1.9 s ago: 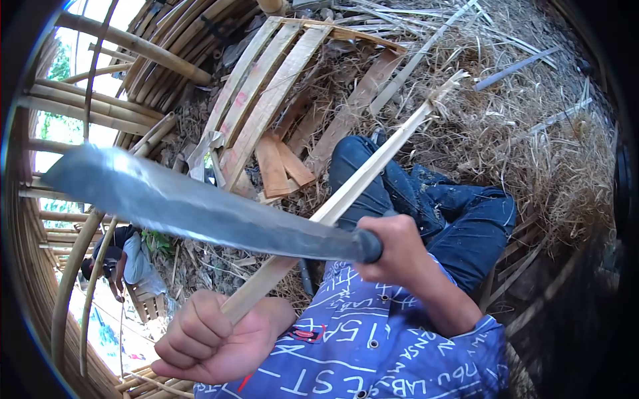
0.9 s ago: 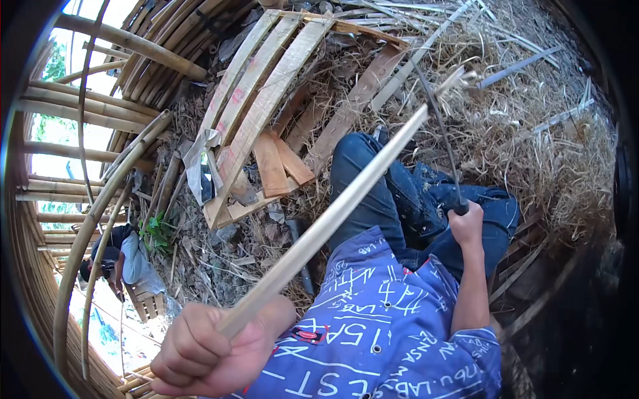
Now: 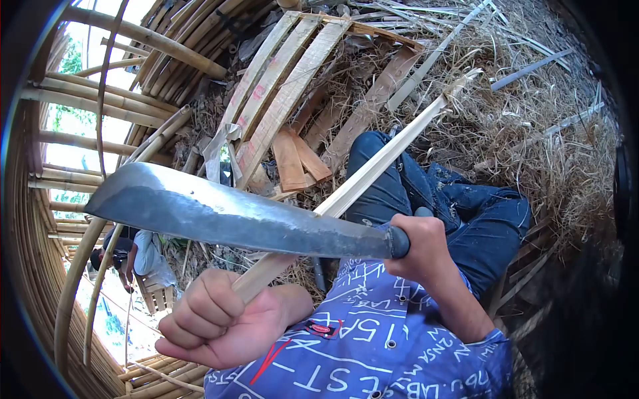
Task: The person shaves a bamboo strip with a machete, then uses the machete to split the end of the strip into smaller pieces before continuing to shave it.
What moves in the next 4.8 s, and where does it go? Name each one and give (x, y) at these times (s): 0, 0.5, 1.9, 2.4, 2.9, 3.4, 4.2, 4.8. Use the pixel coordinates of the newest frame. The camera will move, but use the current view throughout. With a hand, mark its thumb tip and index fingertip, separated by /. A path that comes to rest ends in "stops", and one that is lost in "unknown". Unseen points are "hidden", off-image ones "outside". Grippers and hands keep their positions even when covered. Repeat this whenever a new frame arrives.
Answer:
machete with dark handle: (260, 222) (449, 146) (350, 125) (277, 202) (292, 194) (284, 233) (394, 169) (402, 163)
pale bamboo strip: (347, 195) (337, 187) (342, 186) (347, 178) (357, 184) (366, 188) (465, 203) (465, 187)
left hand: (152, 342)/(205, 339) (141, 328)/(189, 328) (157, 328)/(206, 323) (155, 313)/(203, 315) (149, 326)/(197, 329) (116, 351)/(152, 342) outside/(283, 372) (216, 391)/(289, 377)
right hand: (386, 247)/(393, 236) (458, 206)/(460, 210) (405, 230)/(413, 226) (383, 244)/(391, 236) (408, 238)/(414, 231) (412, 271)/(423, 266) (466, 251)/(472, 254) (464, 258)/(470, 253)

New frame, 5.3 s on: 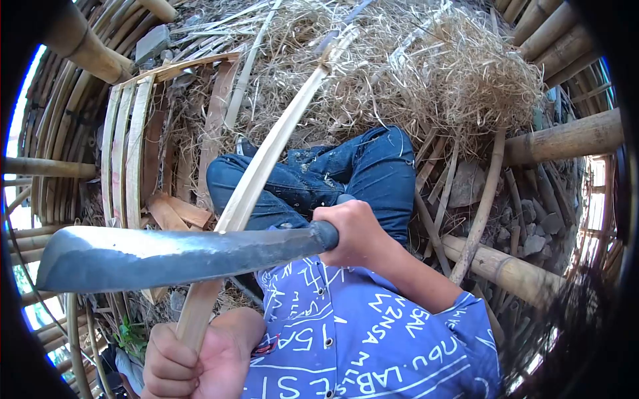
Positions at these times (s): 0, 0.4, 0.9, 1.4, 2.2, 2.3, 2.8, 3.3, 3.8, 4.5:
machete with dark handle: (195, 255) (200, 247) (356, 115) (195, 273) (316, 110) (316, 107) (316, 98) (322, 90) (166, 261) (305, 97)
pale bamboo strip: (252, 185) (244, 198) (242, 190) (258, 179) (234, 203) (235, 197) (233, 192) (243, 183) (236, 196) (230, 191)
left hand: outside outside outside outside outside/(192, 396) outside/(189, 395) outside/(181, 381) outside/(184, 379) outside/(189, 382) outside/(183, 379)
right hand: (320, 242)/(324, 230) (328, 234)/(332, 223) (384, 182)/(389, 185) (323, 245)/(324, 231) (351, 176)/(356, 178) (357, 171)/(363, 174) (354, 159)/(360, 161) (358, 155)/(363, 158) (302, 252)/(306, 239) (346, 157)/(354, 160)

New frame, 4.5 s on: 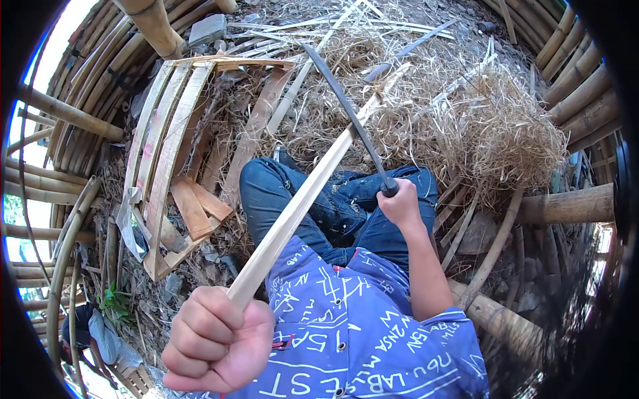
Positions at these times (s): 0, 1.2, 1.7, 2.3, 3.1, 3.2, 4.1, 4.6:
machete with dark handle: (356, 125) (194, 246) (335, 130) (387, 121) (230, 147) (234, 150) (308, 112) (178, 235)
pale bamboo strip: (305, 199) (305, 201) (290, 208) (292, 207) (263, 235) (262, 244) (315, 242) (334, 235)
left hand: (165, 380)/(210, 364) (176, 391)/(211, 373) (171, 384)/(202, 368) (143, 392)/(184, 380) outside/(149, 356) outside/(172, 378) outside outside/(257, 385)
right hand: (381, 188)/(387, 192) (330, 272)/(338, 258) (372, 202)/(379, 203) (398, 173)/(401, 178) (296, 267)/(315, 265) (295, 274)/(314, 273) (328, 266)/(349, 268) (334, 282)/(342, 272)

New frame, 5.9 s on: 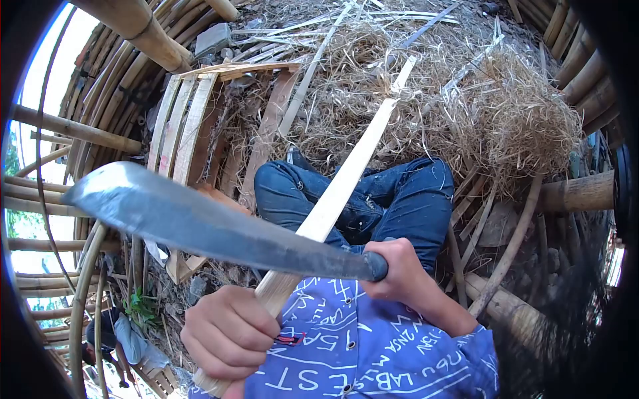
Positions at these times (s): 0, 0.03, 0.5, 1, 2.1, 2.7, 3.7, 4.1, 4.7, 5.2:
machete with dark handle: (235, 235) (238, 233) (315, 162) (356, 140) (221, 250) (381, 137) (265, 212) (363, 140) (361, 131) (354, 131)
pale bamboo strip: (329, 206) (329, 207) (329, 206) (323, 199) (318, 205) (309, 211) (324, 213) (316, 216) (311, 211) (315, 208)
left hand: (238, 393)/(250, 362) (244, 389)/(253, 360) (246, 376)/(257, 360) (246, 345)/(251, 343) (229, 385)/(249, 349) (223, 381)/(237, 357) (245, 397)/(262, 353) (224, 390)/(245, 350) (227, 388)/(247, 343) (222, 389)/(242, 357)
right hand: (362, 272)/(368, 263) (364, 270)/(370, 261) (386, 229)/(393, 229) (399, 206)/(408, 210) (353, 278)/(361, 265) (409, 207)/(414, 209) (369, 259)/(379, 255) (403, 208)/(409, 210) (402, 196)/(409, 198) (395, 200)/(401, 200)

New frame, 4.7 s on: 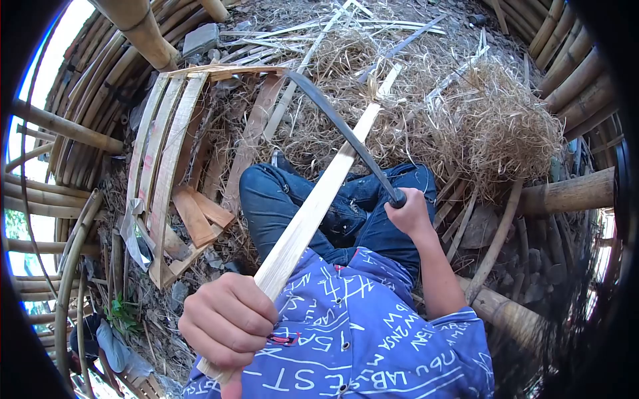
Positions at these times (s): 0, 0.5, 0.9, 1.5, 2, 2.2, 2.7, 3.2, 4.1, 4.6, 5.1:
machete with dark handle: (349, 136) (344, 136) (324, 136) (354, 123) (358, 109) (304, 144) (308, 139) (327, 119) (374, 118) (274, 155) (357, 112)
pale bamboo strip: (315, 209) (319, 207) (321, 192) (327, 184) (324, 177) (319, 170) (318, 169) (313, 172) (298, 172) (297, 170) (291, 163)
left hand: (239, 395)/(253, 347) (236, 396)/(249, 361) (223, 380)/(232, 363) (227, 367)/(226, 356) (198, 352)/(215, 347) (215, 353)/(218, 340) (211, 347)/(213, 332) (164, 360)/(204, 350) (178, 356)/(180, 344) (174, 304)/(202, 316) (126, 305)/(173, 310)
right hand: (389, 199)/(395, 201) (383, 203)/(388, 203) (382, 203)/(388, 203) (386, 182)/(390, 180) (392, 171)/(395, 172) (375, 195)/(380, 191) (381, 182)/(385, 180) (387, 170)/(390, 170) (375, 181)/(379, 184) (360, 191)/(369, 189) (368, 179)/(376, 180)

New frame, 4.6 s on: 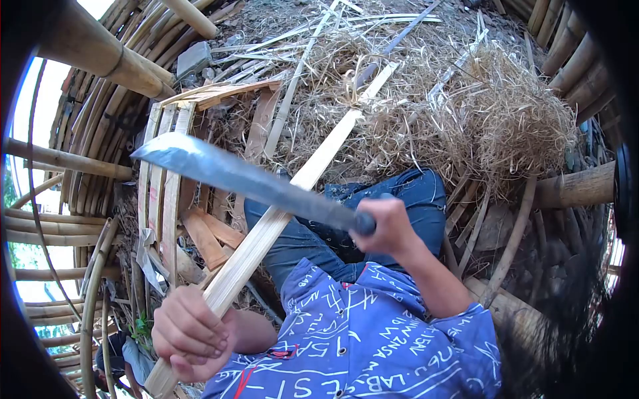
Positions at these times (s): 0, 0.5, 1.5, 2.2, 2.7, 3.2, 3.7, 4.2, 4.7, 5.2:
machete with dark handle: (265, 188) (348, 129) (337, 116) (344, 110) (338, 110) (301, 159) (271, 167) (192, 242) (328, 169) (328, 165)
pale bamboo strip: (275, 219) (267, 213) (253, 212) (250, 222) (235, 230) (219, 282) (205, 301) (224, 328) (239, 336) (257, 335)
left hand: (172, 355)/(200, 358) (135, 357)/(174, 355) (118, 339)/(155, 350) (111, 350)/(147, 363) (106, 349)/(139, 361) outside/(128, 385) (149, 394)/(151, 358) outside/(213, 396) outside outside
right hand: (356, 215)/(366, 213) (366, 200)/(375, 200) (365, 183)/(371, 181) (374, 169)/(378, 164) (371, 164)/(378, 159) (333, 234)/(341, 234) (319, 274)/(335, 275) (313, 316)/(330, 310) (372, 252)/(382, 251) (382, 235)/(390, 233)

